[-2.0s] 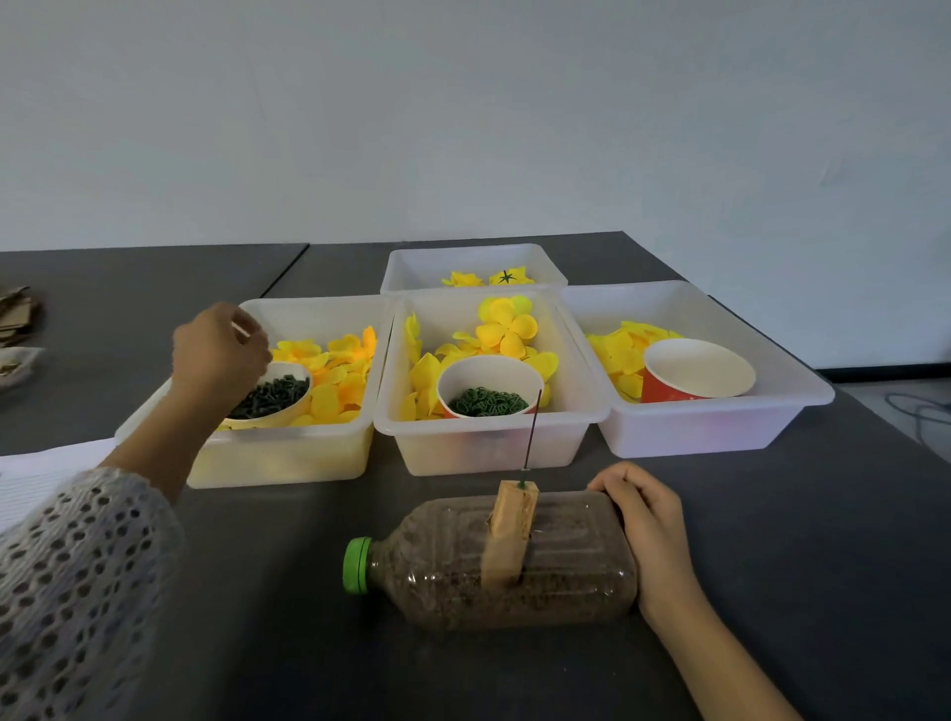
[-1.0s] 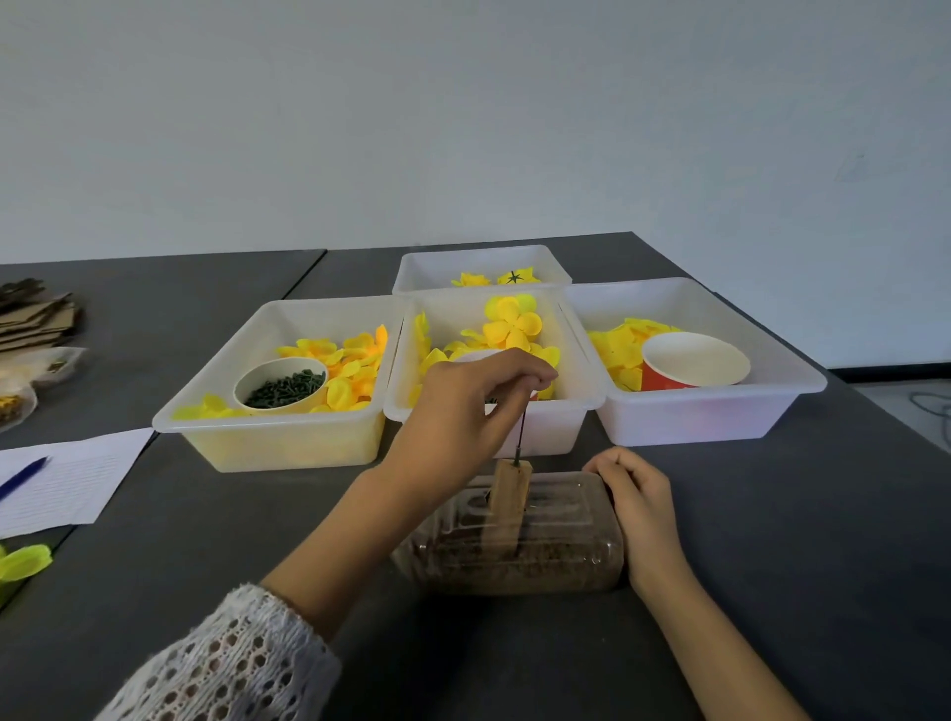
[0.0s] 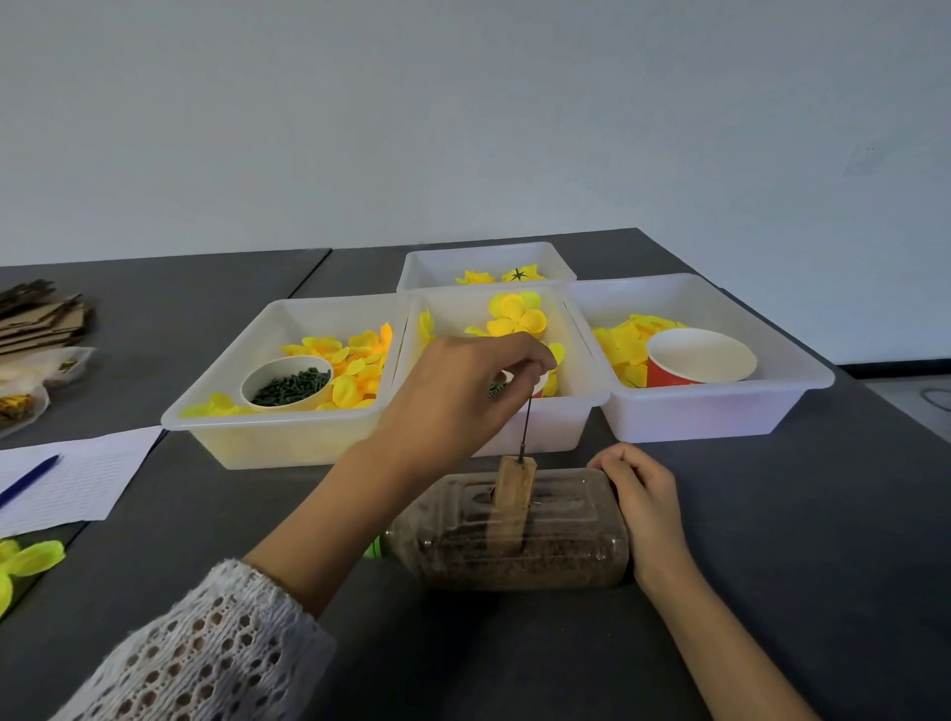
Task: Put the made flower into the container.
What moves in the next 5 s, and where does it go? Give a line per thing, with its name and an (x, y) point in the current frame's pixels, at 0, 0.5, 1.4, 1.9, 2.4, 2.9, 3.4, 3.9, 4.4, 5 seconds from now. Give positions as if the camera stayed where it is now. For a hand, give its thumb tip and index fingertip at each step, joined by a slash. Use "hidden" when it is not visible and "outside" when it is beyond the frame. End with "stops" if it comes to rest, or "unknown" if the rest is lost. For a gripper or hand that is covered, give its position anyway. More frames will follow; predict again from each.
small dark green plastic tube: (532, 382) (522, 444) hidden hidden (524, 443) stops
red paper cup: (698, 360) (698, 360) (695, 335) (702, 356) stops
small yellow four-petal piece: hidden hidden hidden hidden hidden hidden hidden hidden (329, 308) (525, 313)
left hand: (529, 364)/(546, 366) (531, 404)/(545, 401) (533, 449)/(541, 452) (486, 467)/(555, 434) (311, 312)/(336, 317) (353, 388)/(362, 365) (325, 407)/(328, 386) (330, 405)/(313, 405) (322, 315)/(317, 329) (534, 314)/(519, 303)
right hand: (600, 456)/(586, 471) (728, 321)/(744, 303) (754, 326)/(751, 315) (721, 307)/(724, 305) (639, 489)/(622, 487) (628, 516)/(612, 515) (629, 519)/(610, 519) (631, 517)/(609, 523) (627, 515)/(607, 519) (525, 292)/(518, 304)

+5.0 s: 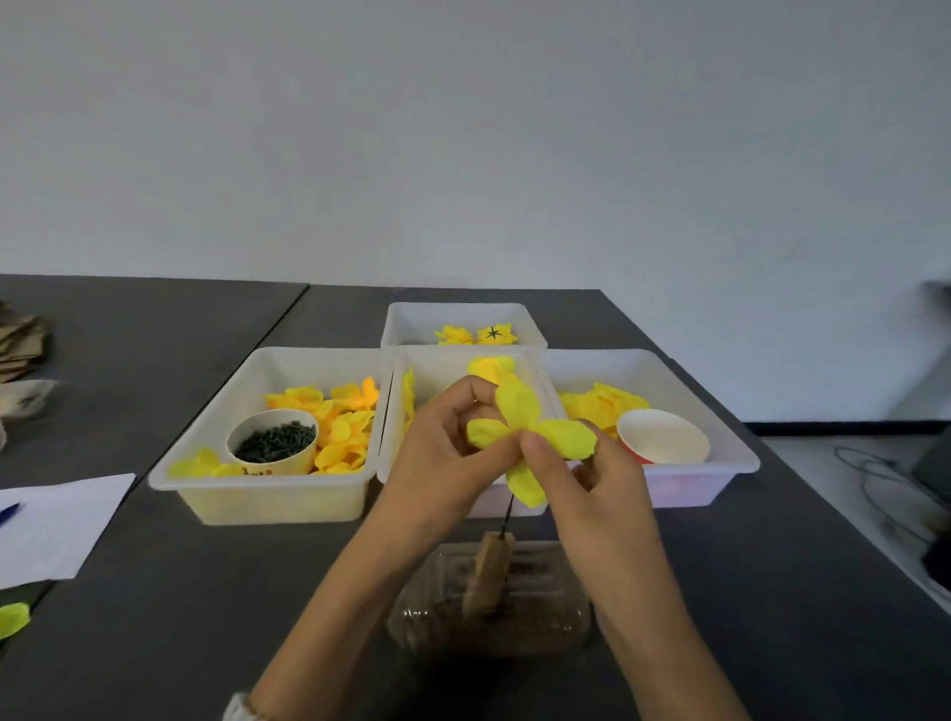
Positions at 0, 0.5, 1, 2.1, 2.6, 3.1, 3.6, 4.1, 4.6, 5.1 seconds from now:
small yellow four-petal piece: (525, 433) (537, 449) (557, 477) (571, 543) (564, 524) (512, 469) (519, 484) (521, 484) (522, 471) (522, 474)
left hand: (532, 434)/(518, 419) (538, 450)/(538, 421) (560, 488)/(529, 423) (584, 544)/(554, 431) (562, 529)/(547, 443) (501, 440)/(495, 417) (508, 463)/(495, 433) (497, 459)/(477, 426) (495, 447)/(475, 423) (496, 451)/(478, 433)
right hand: (528, 424)/(518, 423) (541, 479)/(528, 499) (587, 463)/(558, 471) (536, 533)/(537, 526) (572, 469)/(549, 488) (547, 437)/(531, 463) (534, 469)/(525, 483) (542, 460)/(527, 477) (537, 460)/(523, 468) (543, 450)/(537, 470)

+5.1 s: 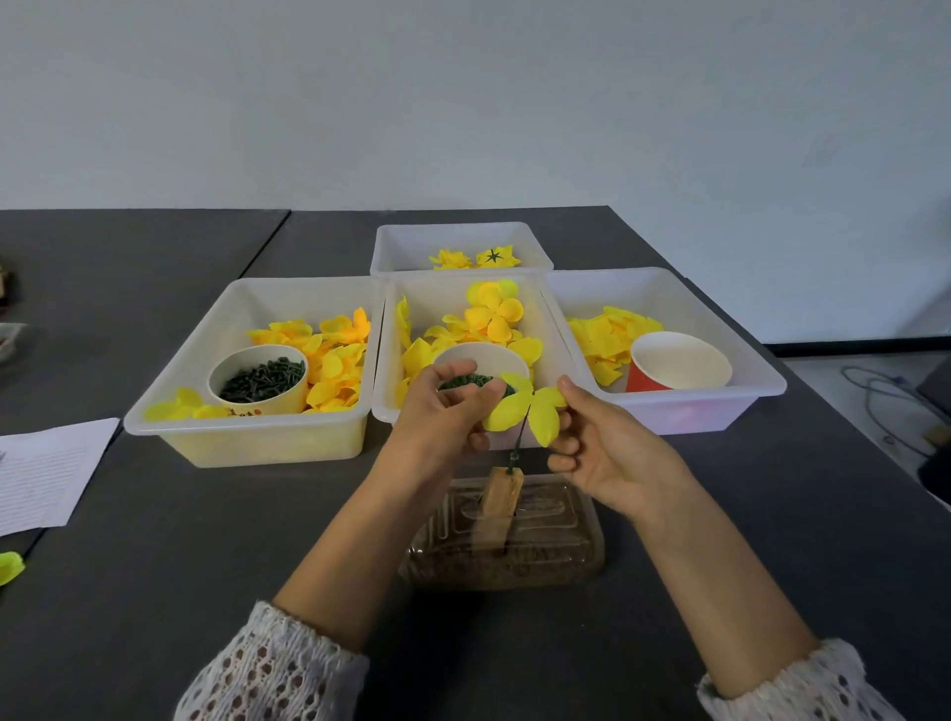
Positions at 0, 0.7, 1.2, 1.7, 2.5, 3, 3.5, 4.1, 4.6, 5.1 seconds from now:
small yellow four-petal piece: (529, 406) (513, 467) stops
green plastic cage spacer: hidden hidden hidden hidden hidden (521, 345) (527, 391) (512, 434) (512, 447) (512, 460)
left hand: (500, 382)/(479, 363) (487, 438)/(470, 410) (540, 444)/(557, 448) (551, 450)/(557, 456) (547, 454)/(553, 443) (543, 457)/(551, 446) (544, 455)/(551, 449) (548, 452)/(549, 428) (547, 466)/(523, 395) (561, 471)/(528, 396)
right hand: (552, 380)/(545, 401) (535, 443)/(538, 480) (516, 324)/(512, 337) (528, 336)/(514, 335) (460, 382)/(456, 379) (514, 337)/(519, 337) (521, 379)/(514, 390) (509, 405)/(518, 408) (499, 459)/(508, 461) (545, 343)/(531, 327)

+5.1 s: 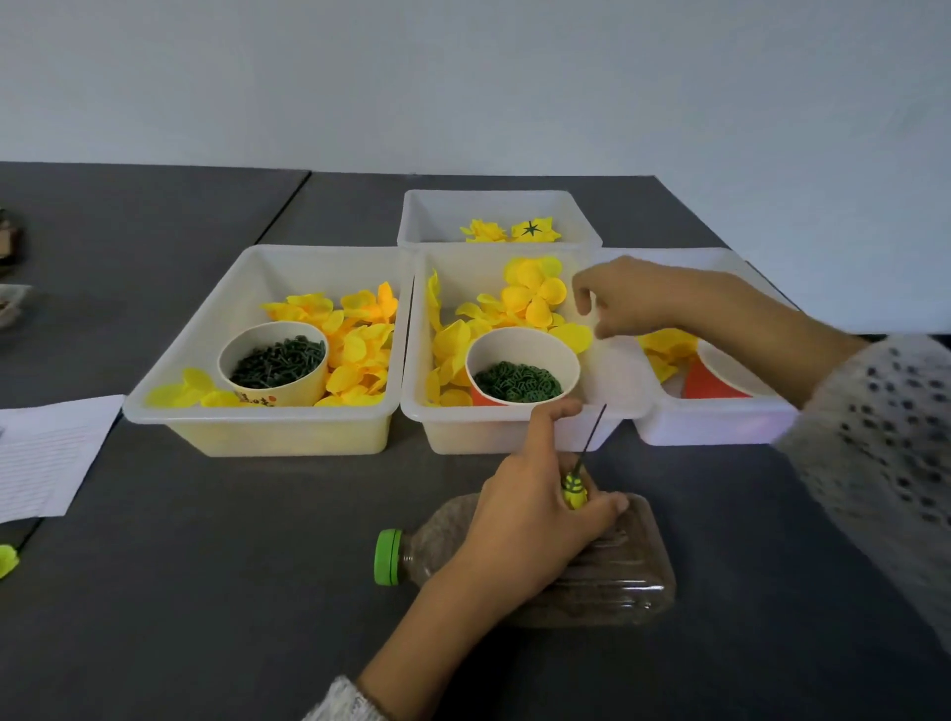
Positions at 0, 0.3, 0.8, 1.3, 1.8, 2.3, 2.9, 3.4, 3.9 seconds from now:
yellow rounded four-petal piece: hidden (554, 306) (564, 269) (602, 380) (599, 423) (579, 486) (578, 495) stops
yellow rounded four-petal piece: hidden hidden hidden hidden hidden hidden (555, 308) (571, 258) (611, 343)
left hand: (627, 495)/(589, 403) (634, 501)/(593, 400) (559, 424)/(539, 371) (548, 344)/(571, 375) (521, 392)/(516, 441) (521, 460)/(494, 515) (479, 362)/(486, 412) (481, 341)/(494, 363) (568, 357)/(578, 375)
right hand: (599, 334)/(583, 314) (569, 318)/(554, 313) (601, 260)/(600, 267) (640, 367)/(641, 379) (634, 412)/(613, 423) (600, 461)/(623, 491) (558, 311)/(577, 304) (590, 229)/(594, 245) (635, 291)/(623, 310)

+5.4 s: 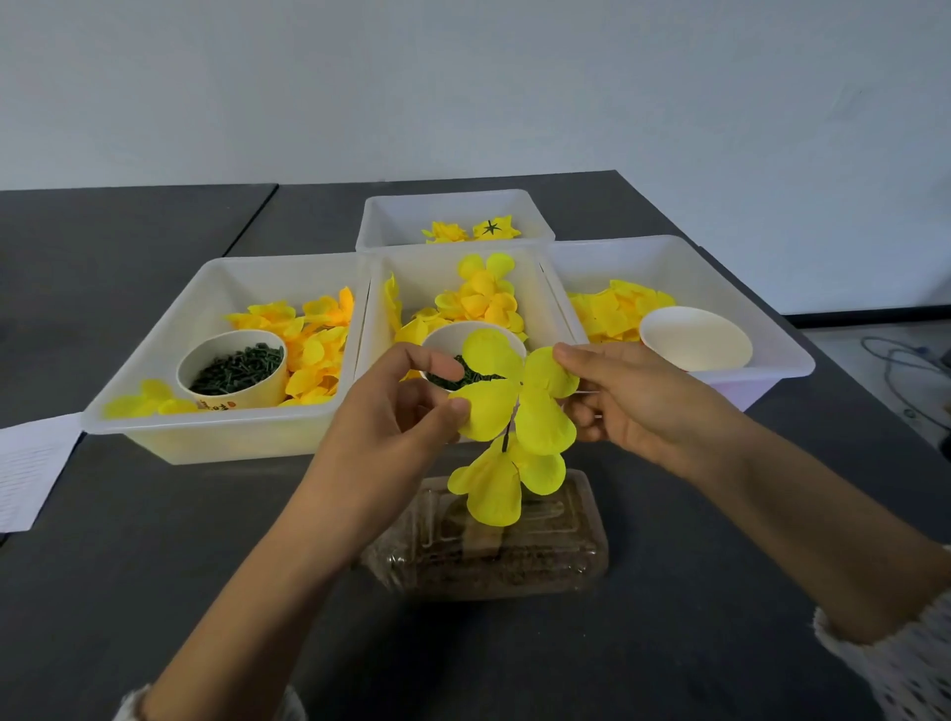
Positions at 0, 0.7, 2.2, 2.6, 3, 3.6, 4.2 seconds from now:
yellow rounded four-petal piece: (519, 389) (517, 411) (499, 489) stops
yellow pointed four-petal piece: hidden hidden hidden hidden (603, 313) (589, 248) (538, 409)
yellow pointed four-petal piece: hidden hidden hidden hidden hidden (674, 279) (642, 426)
left hand: (467, 401)/(465, 378) (466, 419)/(473, 412) (446, 446)/(415, 467) (418, 364)/(398, 389) (443, 355)/(422, 383) (476, 336)/(487, 361) (481, 374)/(454, 425)
right hand: (549, 347)/(536, 380) (534, 364)/(555, 409) (570, 347)/(567, 382) (600, 293)/(595, 279) (602, 314)/(606, 309) (589, 217)/(602, 238) (517, 343)/(560, 380)

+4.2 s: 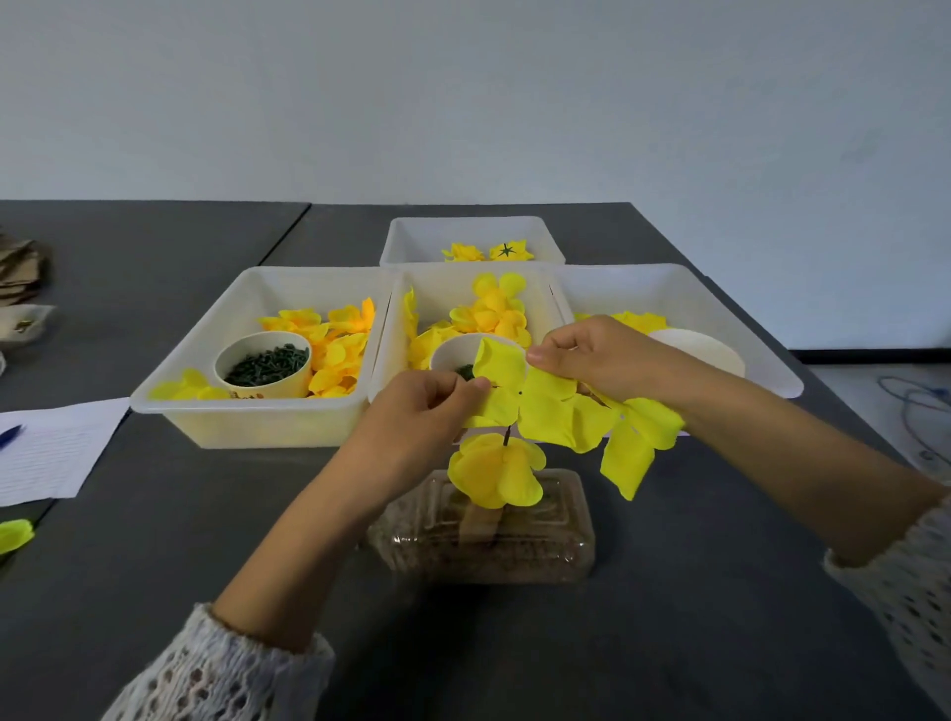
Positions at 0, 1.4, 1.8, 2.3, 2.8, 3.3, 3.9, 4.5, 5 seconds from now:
yellow pointed four-petal piece: (528, 394) (518, 395) (504, 454) stops
yellow pointed four-petal piece: (627, 427) (655, 462) (627, 518) (718, 470) (616, 393) (538, 312) (530, 358) (524, 377) (521, 401)
left hand: (484, 372)/(459, 418) (467, 331)/(459, 390) (462, 429)/(449, 470) (411, 345)/(410, 406) (595, 418)/(568, 436) (516, 382)/(513, 400) (478, 321)/(471, 391) (483, 376)/(461, 419) (482, 391)/(459, 435)
right hand: (518, 347)/(556, 382) (556, 396)/(576, 430) (528, 458)/(569, 475) (612, 356)/(614, 420) (596, 231)/(579, 321) (625, 316)/(580, 270) (567, 334)/(585, 361) (575, 322)/(549, 383) (555, 386)/(569, 426)

